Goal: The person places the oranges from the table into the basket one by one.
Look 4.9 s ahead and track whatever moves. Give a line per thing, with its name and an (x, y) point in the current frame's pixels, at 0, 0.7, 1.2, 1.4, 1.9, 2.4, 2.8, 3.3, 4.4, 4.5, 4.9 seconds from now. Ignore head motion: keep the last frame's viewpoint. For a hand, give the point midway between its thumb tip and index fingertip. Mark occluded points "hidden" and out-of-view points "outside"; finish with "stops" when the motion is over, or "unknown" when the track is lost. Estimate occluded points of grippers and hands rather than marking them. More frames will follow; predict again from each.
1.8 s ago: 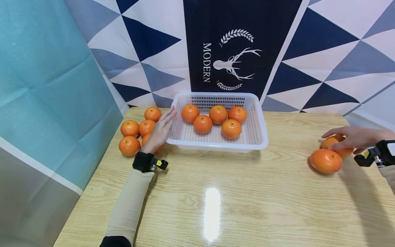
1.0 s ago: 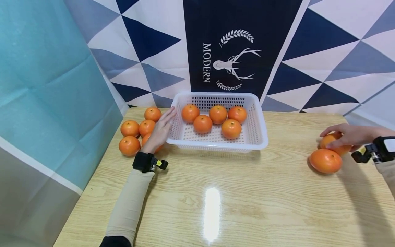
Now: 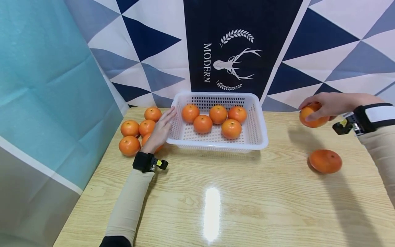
orange: (314, 115) (271, 105) (242, 108) (231, 110) (206, 115) (193, 121) (189, 127) (189, 132) (189, 136) stops
right hand: (310, 116) (268, 107) (239, 110) (228, 112) (204, 118) (191, 125) (188, 130) (187, 133) stops

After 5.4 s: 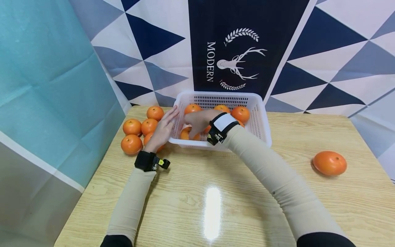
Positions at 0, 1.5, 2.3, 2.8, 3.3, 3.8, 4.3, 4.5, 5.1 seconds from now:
orange: (330, 163) (330, 163) (330, 163) (330, 163) (330, 163) (334, 163) (334, 163) (334, 162) (344, 139)
right hand: (192, 133) (252, 115) (318, 124) (335, 134) (330, 148) (328, 160) (328, 163) (329, 162) (337, 141)

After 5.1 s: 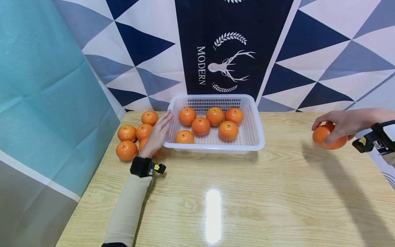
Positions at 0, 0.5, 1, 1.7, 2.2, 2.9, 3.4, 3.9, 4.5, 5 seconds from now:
orange: (330, 137) (313, 125) (284, 116) (254, 118) (247, 124) (242, 134) (240, 137) (238, 139) stops
right hand: (327, 138) (310, 125) (283, 117) (254, 120) (247, 126) (241, 136) (241, 141) (240, 142) (240, 143) (241, 139)

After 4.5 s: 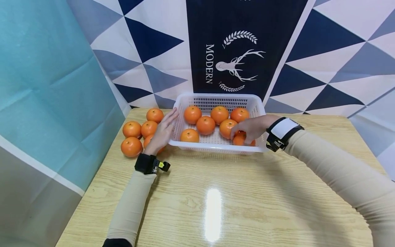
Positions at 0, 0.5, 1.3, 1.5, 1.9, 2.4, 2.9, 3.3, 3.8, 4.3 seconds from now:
right hand: (246, 144) (247, 139) (263, 126) (271, 124) (271, 121) (270, 116) (269, 118) (268, 120) (267, 125) (266, 125)

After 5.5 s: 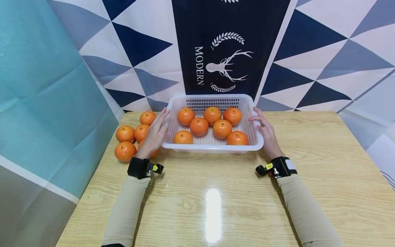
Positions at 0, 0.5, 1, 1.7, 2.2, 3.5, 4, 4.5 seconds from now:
orange: (147, 149) (147, 149) (147, 149) (148, 149) (149, 148) (144, 135) (151, 128) (163, 120)
left hand: (174, 117) (164, 113) (144, 121) (160, 146) (162, 149) (153, 132) (161, 125) (173, 119)

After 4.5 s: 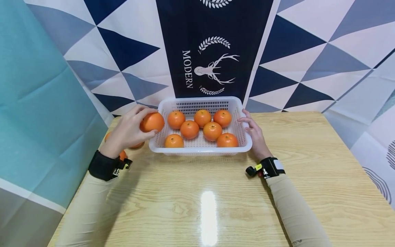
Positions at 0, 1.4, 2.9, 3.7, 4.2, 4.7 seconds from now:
orange: (152, 123) (189, 131) (197, 139) (198, 143) stops
left hand: (162, 122) (200, 132) (206, 143) stops

